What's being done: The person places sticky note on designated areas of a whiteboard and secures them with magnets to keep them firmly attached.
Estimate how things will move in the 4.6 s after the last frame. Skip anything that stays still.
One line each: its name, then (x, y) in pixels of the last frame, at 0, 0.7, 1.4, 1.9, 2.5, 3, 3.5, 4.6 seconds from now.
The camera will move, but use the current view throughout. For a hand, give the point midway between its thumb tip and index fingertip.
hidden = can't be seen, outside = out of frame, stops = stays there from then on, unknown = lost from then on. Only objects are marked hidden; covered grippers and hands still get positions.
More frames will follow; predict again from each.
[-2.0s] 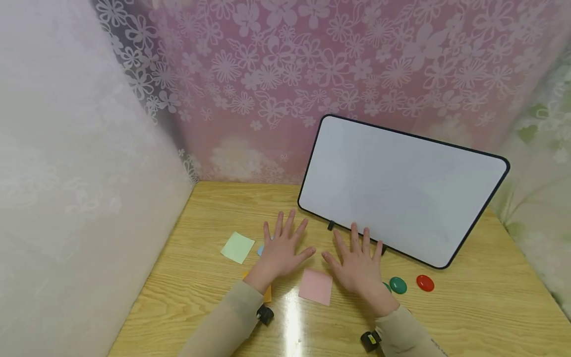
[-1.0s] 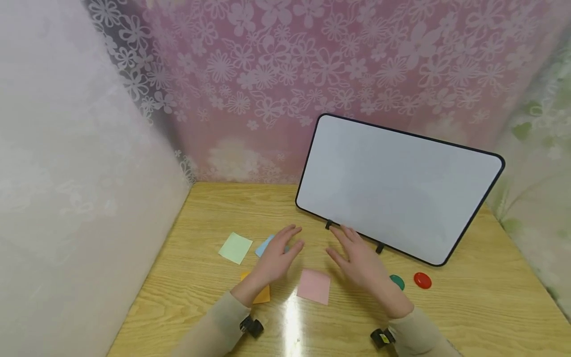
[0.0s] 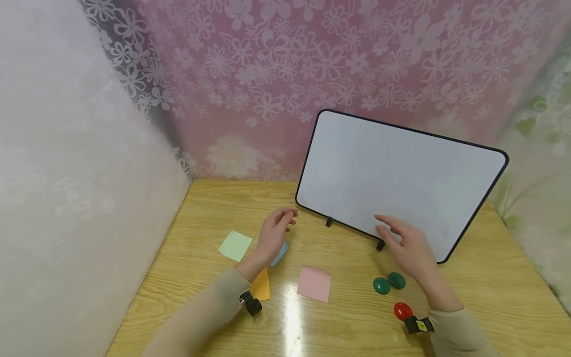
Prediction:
left hand: (301, 212) (305, 188) (305, 178) (304, 179) (306, 181) (305, 184) (305, 185) (299, 193)
right hand: (382, 223) (435, 203) (482, 206) (488, 211) (477, 213) (472, 215) (466, 222) (456, 220)

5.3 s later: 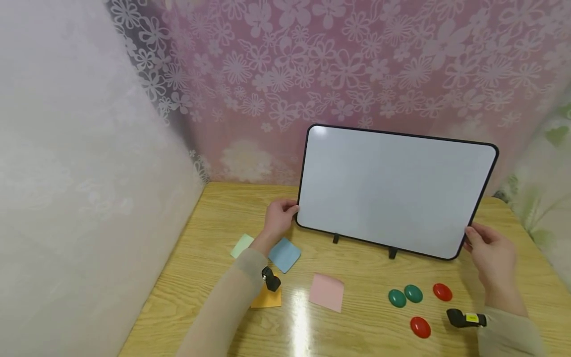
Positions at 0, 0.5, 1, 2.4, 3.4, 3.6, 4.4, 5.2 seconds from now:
black-framed whiteboard: (393, 190) (386, 188) (382, 186) stops
left hand: (305, 205) (302, 207) (300, 209) (298, 209) (299, 210) (299, 210) (305, 223) (321, 254)
right hand: (473, 227) (467, 220) (462, 215) (459, 214) (460, 215) (460, 214) (456, 223) (446, 245)

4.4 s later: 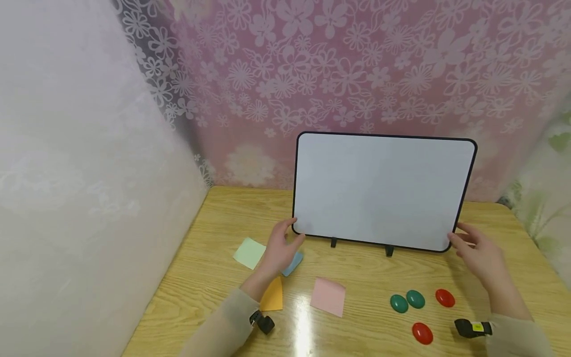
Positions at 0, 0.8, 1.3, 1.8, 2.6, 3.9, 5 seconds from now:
left hand: (306, 226) (323, 258) (327, 271) (332, 276) (328, 279) (325, 277) (325, 275)
right hand: (458, 228) (448, 250) (436, 276) (444, 288) (447, 294) stops

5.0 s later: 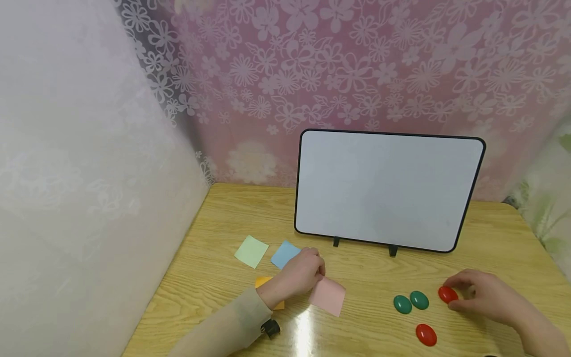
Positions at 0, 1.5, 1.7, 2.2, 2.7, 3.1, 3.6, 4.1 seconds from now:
pink sticky note: (328, 296) (330, 275) (331, 272) (331, 261) (330, 254) (334, 236) (339, 205) (338, 183)
round red magnet: (448, 295) (435, 282) (432, 278) (424, 267) (411, 256) (391, 240) (367, 206) (347, 179)
left hand: (327, 275) (328, 258) (328, 256) (326, 243) (327, 238) (329, 221) (334, 191) (333, 168)
right hand: (451, 295) (436, 283) (433, 279) (425, 267) (414, 256) (395, 243) (372, 209) (354, 183)

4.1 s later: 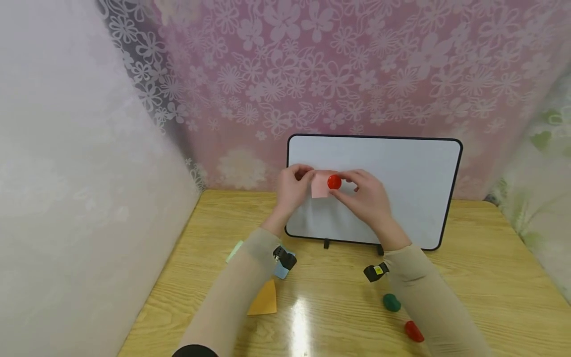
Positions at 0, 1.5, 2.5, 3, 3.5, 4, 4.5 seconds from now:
pink sticky note: (325, 185) (317, 171) stops
round red magnet: (334, 181) (321, 159) (319, 158) stops
left hand: (320, 171) (313, 157) (311, 156) (311, 156) (310, 156) (308, 159) (307, 167)
right hand: (340, 185) (327, 161) (325, 159) (324, 158) (324, 157) (327, 161) (329, 169)

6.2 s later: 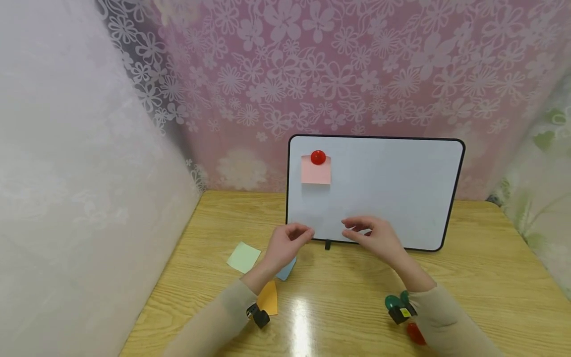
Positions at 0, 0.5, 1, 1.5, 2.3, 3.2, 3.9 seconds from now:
left hand: (320, 232) (317, 246) (301, 250) (290, 256) (260, 250) (247, 246) (242, 253)
right hand: (348, 228) (350, 246) (365, 255) (379, 265) (406, 284) (413, 295) (414, 299)

